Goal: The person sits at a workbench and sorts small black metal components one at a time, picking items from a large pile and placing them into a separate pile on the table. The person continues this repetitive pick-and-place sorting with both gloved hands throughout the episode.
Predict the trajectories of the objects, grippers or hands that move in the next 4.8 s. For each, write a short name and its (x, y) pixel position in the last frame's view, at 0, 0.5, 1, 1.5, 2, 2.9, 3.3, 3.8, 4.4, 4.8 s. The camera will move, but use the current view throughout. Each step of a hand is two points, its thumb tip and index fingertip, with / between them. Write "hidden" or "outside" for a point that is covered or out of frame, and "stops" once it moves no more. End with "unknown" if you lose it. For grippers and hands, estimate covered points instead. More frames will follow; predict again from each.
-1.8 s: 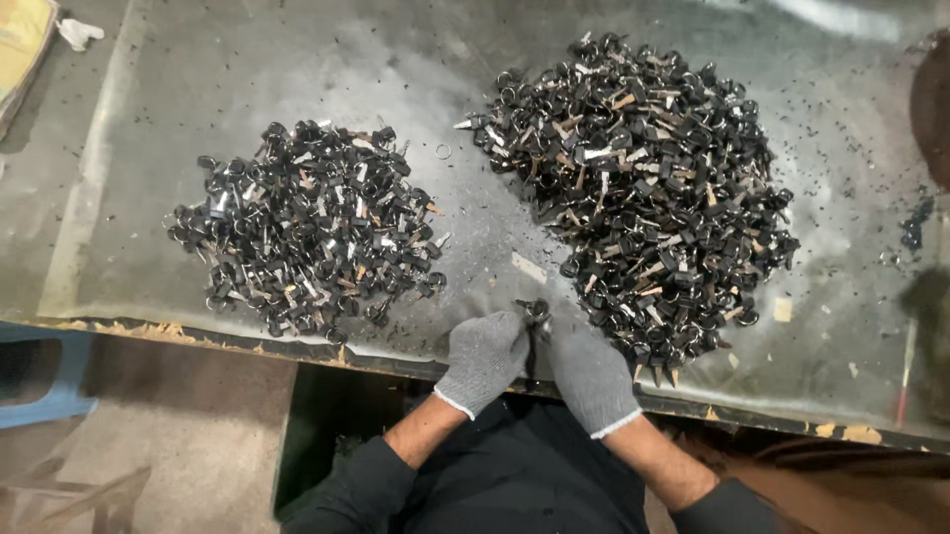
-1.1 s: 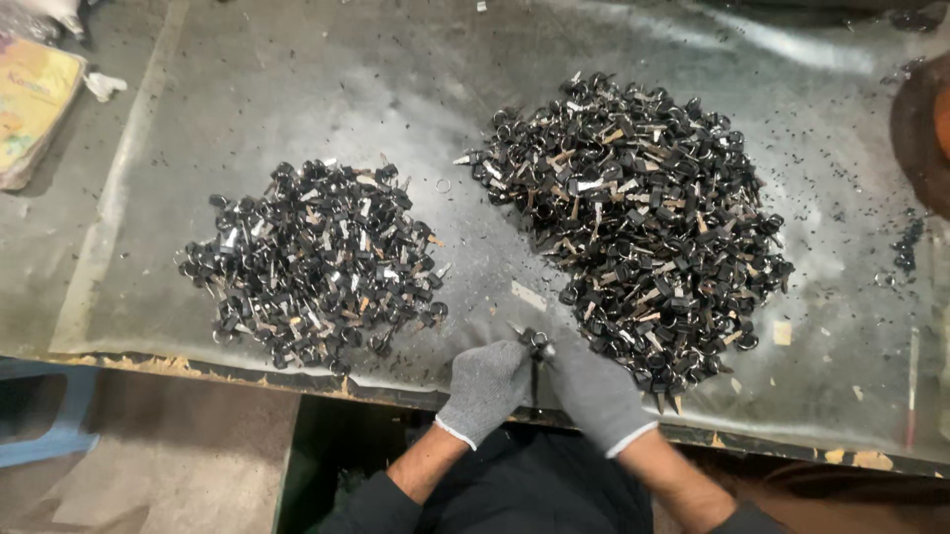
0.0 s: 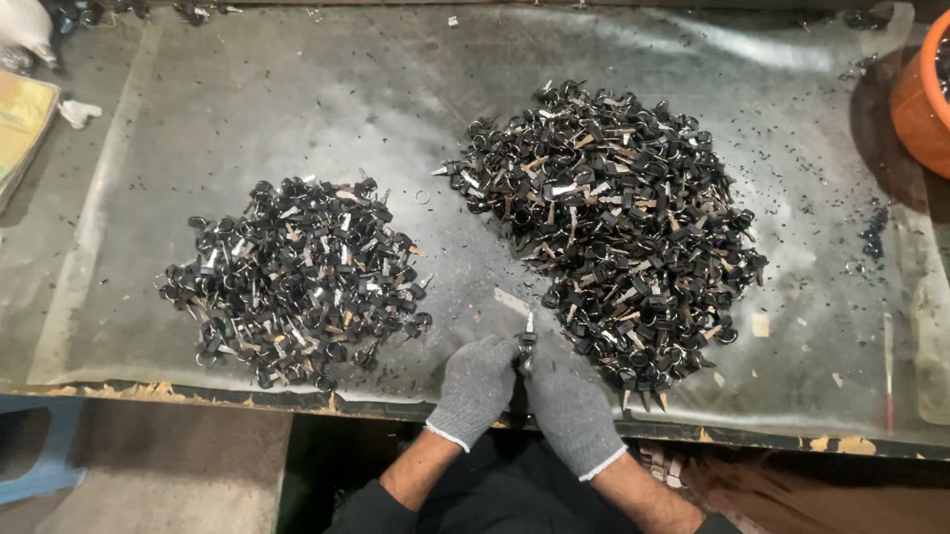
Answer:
small metal trimming tool: (527, 363) (535, 357) (538, 350) (530, 363) (534, 357) (543, 339) (529, 353) (531, 368) (520, 367) (525, 351)
left hand: (505, 364)/(515, 351) (511, 366)/(517, 351) (506, 364)/(511, 336) (506, 369)/(506, 355) (513, 370)/(507, 373) (508, 359)/(499, 358) (506, 364)/(502, 362) (504, 352)/(498, 347) (506, 351)/(516, 328) (501, 358)/(503, 346)
right hand: (540, 373)/(543, 327) (539, 372)/(547, 331) (538, 367)/(546, 341) (538, 373)/(550, 326) (535, 374)/(525, 348) (545, 359)/(555, 344) (523, 369)/(526, 346) (530, 381)/(540, 339) (523, 389)/(537, 367) (527, 363)/(536, 322)

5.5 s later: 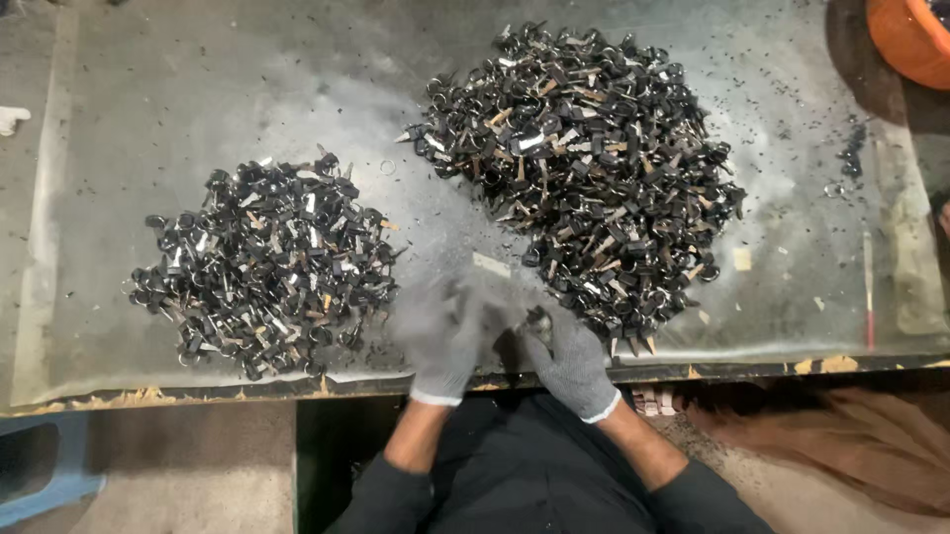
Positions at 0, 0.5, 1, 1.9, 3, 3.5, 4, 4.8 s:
black-headed keys on a ring: hidden hidden (516, 356) (496, 295) (505, 295) (499, 289) (504, 314) (506, 315)
small metal trimming tool: (539, 323) (549, 335) (540, 349) (521, 327) (507, 311) (501, 316) (508, 325) (502, 354)
left hand: (473, 288)/(467, 287) (511, 301)/(519, 290) (508, 344)/(517, 328) (495, 318)/(464, 274) (490, 323)/(493, 308) (483, 328)/(485, 295) (490, 332)/(486, 332) (498, 319)/(508, 286)
right hand: (527, 332)/(538, 295) (531, 337)/(547, 309) (508, 378)/(513, 342) (516, 340)/(519, 282) (526, 320)/(530, 302) (502, 337)/(504, 314) (527, 333)/(527, 319) (504, 371)/(510, 350)

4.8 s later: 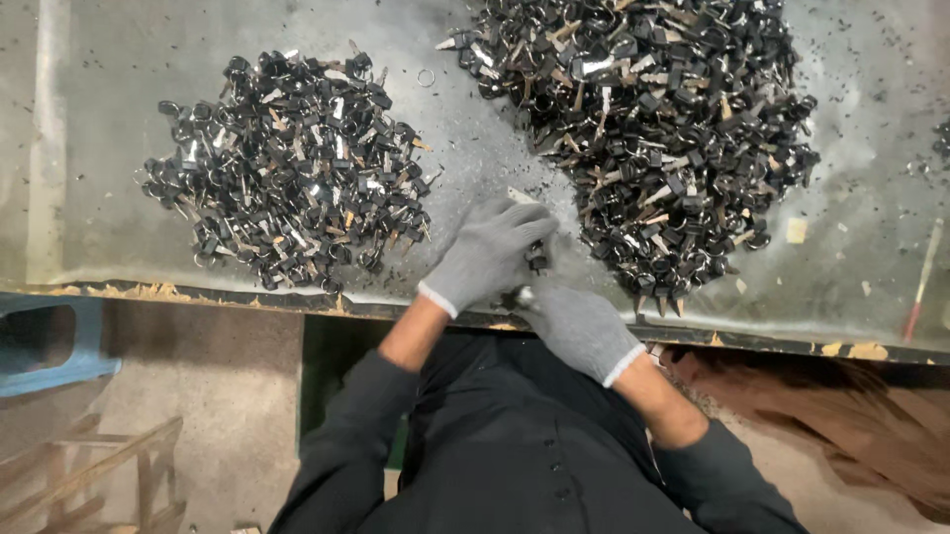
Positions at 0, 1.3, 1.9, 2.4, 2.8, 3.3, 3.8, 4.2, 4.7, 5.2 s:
black-headed keys on a ring: (536, 257) (536, 242) (524, 236) (530, 233) (527, 235) (525, 242) (532, 256) (530, 257) (529, 254) (379, 227)
small metal trimming tool: (522, 297) (539, 257) (544, 250) (528, 256) (530, 262) (557, 243) (534, 276) (546, 259) (539, 267) (544, 277)
left hand: (527, 261)/(543, 227) (515, 260)/(520, 248) (513, 262)/(518, 233) (512, 263)/(524, 243) (508, 266)/(524, 242) (514, 266)/(511, 238) (513, 273)/(524, 248) (518, 277)/(526, 255) (504, 263)/(512, 247) (560, 141)/(556, 127)
right hand: (523, 313)/(532, 294) (545, 268)/(562, 265) (546, 270)/(555, 238) (531, 273)/(532, 261) (547, 272)/(546, 248) (544, 258)/(563, 235) (541, 297)/(551, 276) (553, 274)/(555, 240) (540, 280)/(552, 256) (546, 291)/(561, 235)

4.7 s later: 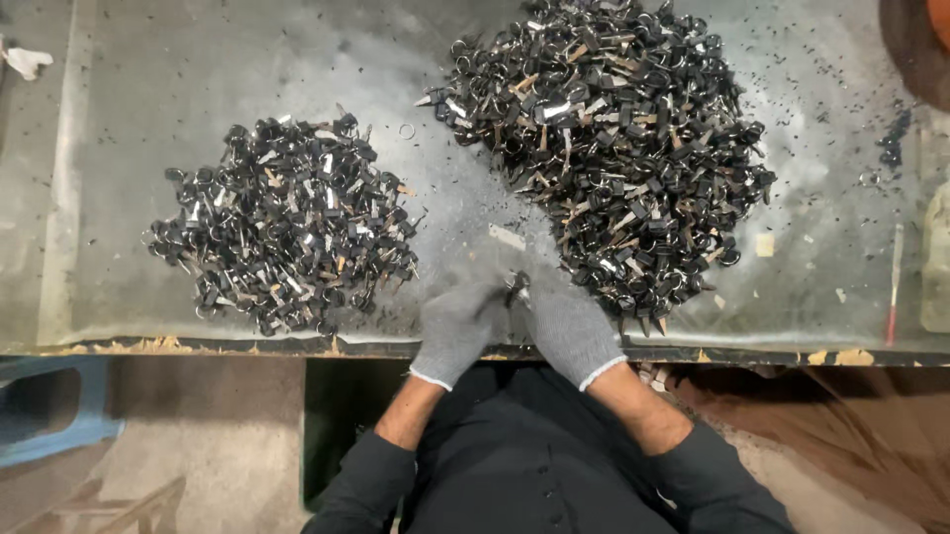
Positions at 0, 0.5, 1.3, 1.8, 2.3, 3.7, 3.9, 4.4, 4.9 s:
black-headed keys on a ring: (515, 285) (369, 269) stops
black-headed keys on a ring: hidden hidden (536, 242) (535, 304) (529, 275) (518, 267) stops
small metal trimming tool: (525, 297) (530, 306) (549, 301) (551, 313) (538, 301) (526, 276) (524, 278) stops
left hand: (490, 295)/(497, 279) (533, 178)/(529, 166) (529, 257)/(531, 224) (536, 335)/(534, 324) (506, 288)/(503, 278) (500, 285)/(511, 267) (501, 280)/(512, 262) (502, 285)/(505, 269) (498, 286)/(503, 277)
right hand: (527, 309)/(537, 286) (533, 319)/(543, 265) (540, 319)/(550, 285) (544, 334)/(542, 277) (532, 310)/(538, 286) (530, 296)/(530, 285) (529, 293)/(537, 280) (527, 295)/(534, 280) (530, 300)/(534, 292)

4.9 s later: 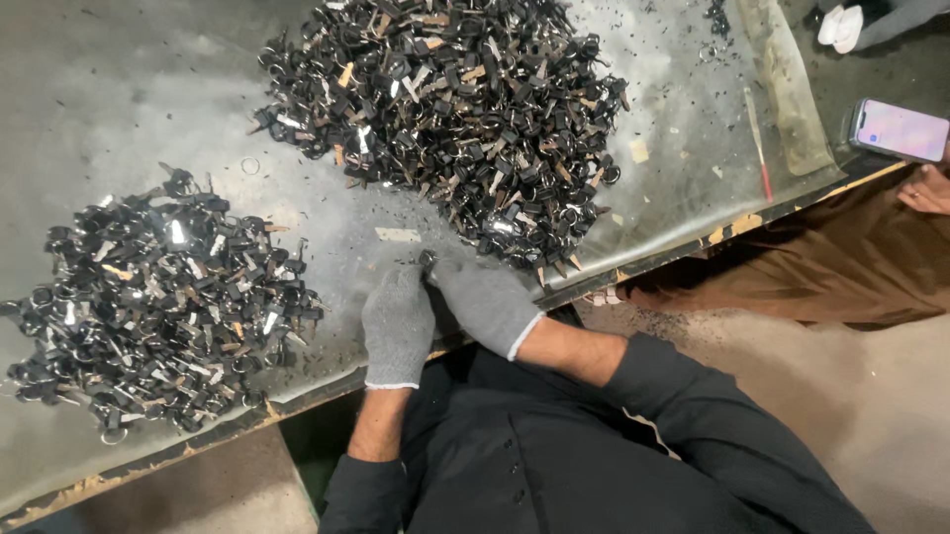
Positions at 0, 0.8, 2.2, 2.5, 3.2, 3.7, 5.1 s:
black-headed keys on a ring: (426, 260) (429, 264) (422, 265) (413, 264) (427, 274) (420, 263) (425, 284)
small metal trimming tool: (434, 273) (436, 274) (434, 270) (431, 267) (439, 278) (447, 256) (444, 286)
left hand: (414, 284)/(416, 274) (422, 282)/(417, 273) (419, 283)/(415, 275) (414, 288)/(414, 266) (417, 292)/(417, 275) (418, 295)/(414, 277) (417, 295)/(411, 294)
right hand: (448, 287)/(449, 276) (454, 281)/(455, 268) (449, 286)/(453, 269) (435, 278)/(427, 255) (454, 285)/(453, 255) (450, 281)/(457, 254) (449, 292)/(430, 259)

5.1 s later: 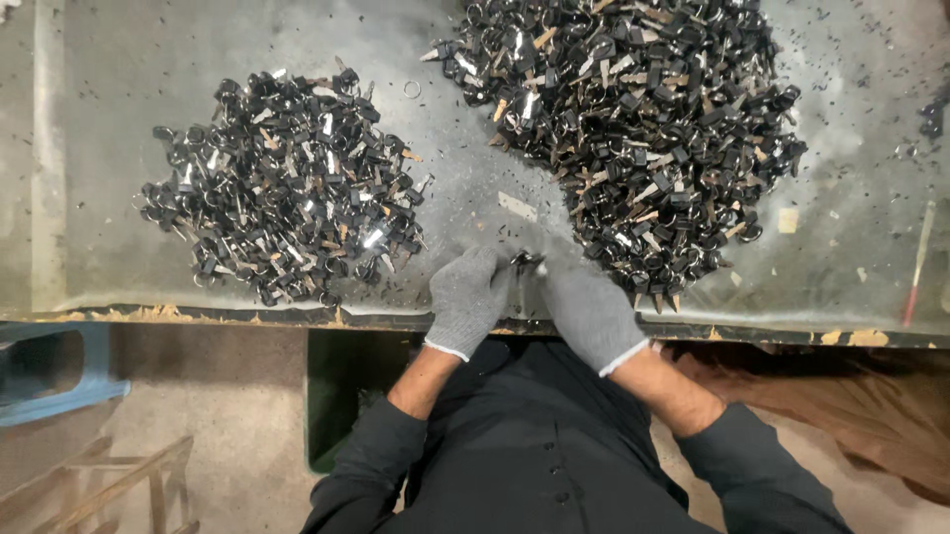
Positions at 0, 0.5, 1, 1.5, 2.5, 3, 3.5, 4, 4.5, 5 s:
black-headed keys on a ring: (522, 261) (528, 253) (518, 249) (521, 237) (522, 233) (532, 249) (520, 241) stops
small metal trimming tool: (542, 270) (535, 265) (513, 295) (534, 261) (524, 253) (532, 267) (533, 261) (544, 255) (537, 267) (539, 265)
left hand: (509, 268)/(505, 265) (514, 270)/(510, 268) (515, 247)/(523, 226) (516, 258)/(513, 244) (505, 266)/(511, 231) (514, 272)/(509, 271) stops
right hand: (544, 278)/(540, 240) (542, 268)/(555, 246) (522, 310)/(529, 301) (532, 275)/(545, 224) (527, 268)/(535, 230) (548, 271)/(553, 260) (544, 276)/(545, 238) (544, 271)/(550, 248) (547, 274)/(550, 243) (551, 280)/(549, 237)

